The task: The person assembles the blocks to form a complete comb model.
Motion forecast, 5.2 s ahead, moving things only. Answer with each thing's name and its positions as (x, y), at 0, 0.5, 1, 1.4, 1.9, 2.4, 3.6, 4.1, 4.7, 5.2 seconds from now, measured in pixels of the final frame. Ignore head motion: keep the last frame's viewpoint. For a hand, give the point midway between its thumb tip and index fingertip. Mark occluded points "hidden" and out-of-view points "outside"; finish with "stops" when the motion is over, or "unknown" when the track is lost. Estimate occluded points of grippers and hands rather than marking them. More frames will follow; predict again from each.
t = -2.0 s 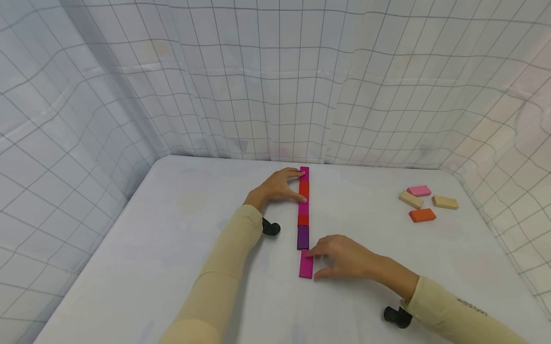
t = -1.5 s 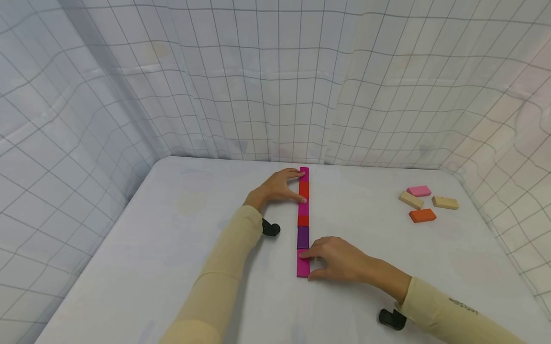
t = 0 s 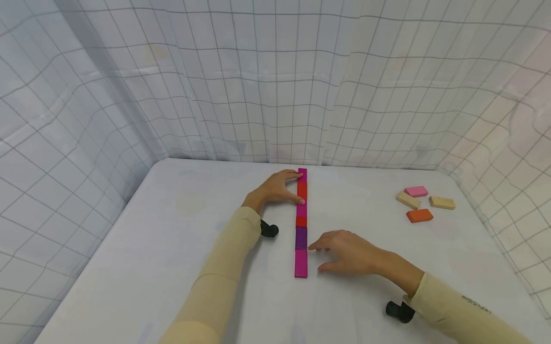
orange block: (419, 215) (419, 215) (419, 215) (419, 215) (420, 216) (420, 215) (385, 185) (350, 177) (327, 173) (318, 176)
right hand: (304, 261) (335, 239) (369, 219) (391, 214) (408, 215) (409, 217) (374, 187) (340, 178) (317, 173) (311, 175)

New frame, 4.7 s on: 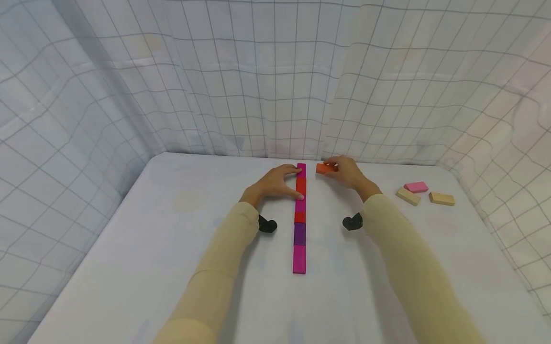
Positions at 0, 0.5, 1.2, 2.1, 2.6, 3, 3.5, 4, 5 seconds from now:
right hand: (316, 169) (310, 170) (310, 169) (314, 167) (332, 166) (345, 166) (367, 168) (382, 172) (406, 180)

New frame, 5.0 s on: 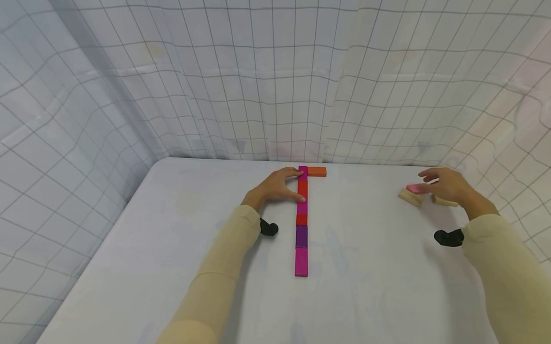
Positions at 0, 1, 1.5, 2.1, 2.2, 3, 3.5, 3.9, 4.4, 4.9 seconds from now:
natural wood block: (445, 202) (444, 199) (442, 201) (435, 191) (430, 189) (382, 179) (353, 178) (338, 179) (322, 183) (317, 182)
right hand: (408, 181) (431, 198) (426, 200) (419, 190) (414, 189) (368, 180) (340, 179) (325, 179) (309, 183) (313, 181)

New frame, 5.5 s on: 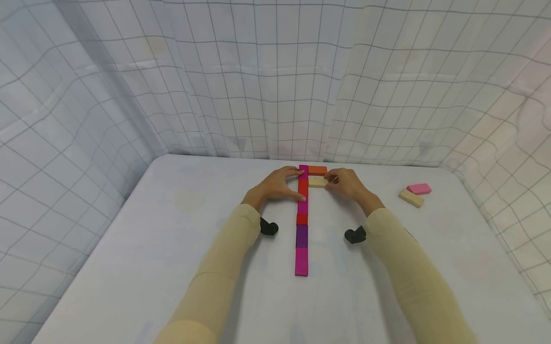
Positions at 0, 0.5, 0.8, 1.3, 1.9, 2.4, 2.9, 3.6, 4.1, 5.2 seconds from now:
natural wood block: (412, 198) (412, 198) (412, 198) (412, 198) (412, 198) (412, 198) (411, 198) (405, 195) (374, 194) (331, 197)
right hand: (317, 183) (317, 182) (325, 179) (346, 177) (376, 179) (400, 192) (405, 200) (398, 196) (369, 194) (325, 197)

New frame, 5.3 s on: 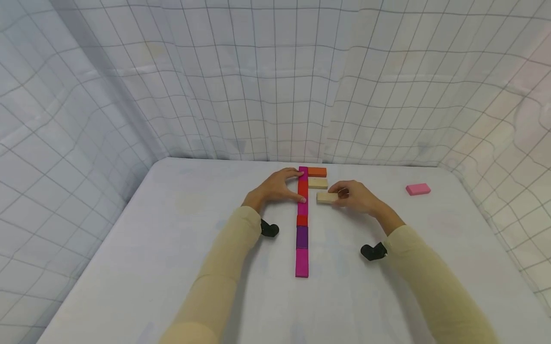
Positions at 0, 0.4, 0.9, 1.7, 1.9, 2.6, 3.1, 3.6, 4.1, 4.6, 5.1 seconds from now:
light pink block: (418, 189) (418, 189) (418, 189) (418, 189) (418, 189) (418, 189) (418, 189) (418, 189) (417, 190) (412, 192) (405, 194)
right hand: (321, 198) (314, 198) (313, 199) (312, 199) (314, 198) (341, 190) (367, 186) (395, 189) (405, 191) (400, 192) (392, 194)

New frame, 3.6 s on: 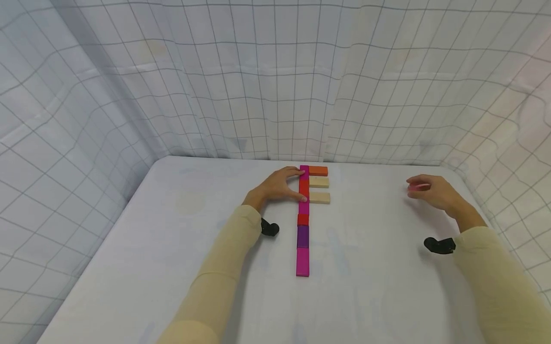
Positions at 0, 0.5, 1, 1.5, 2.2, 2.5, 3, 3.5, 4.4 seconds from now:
light pink block: (417, 188) (419, 189) (414, 191) (407, 193) (387, 194) (377, 198) (355, 205) (333, 210) (319, 212)
right hand: (397, 188) (407, 190) (402, 191) (393, 193) (376, 195) (366, 199) (346, 206) (323, 212) (314, 214)

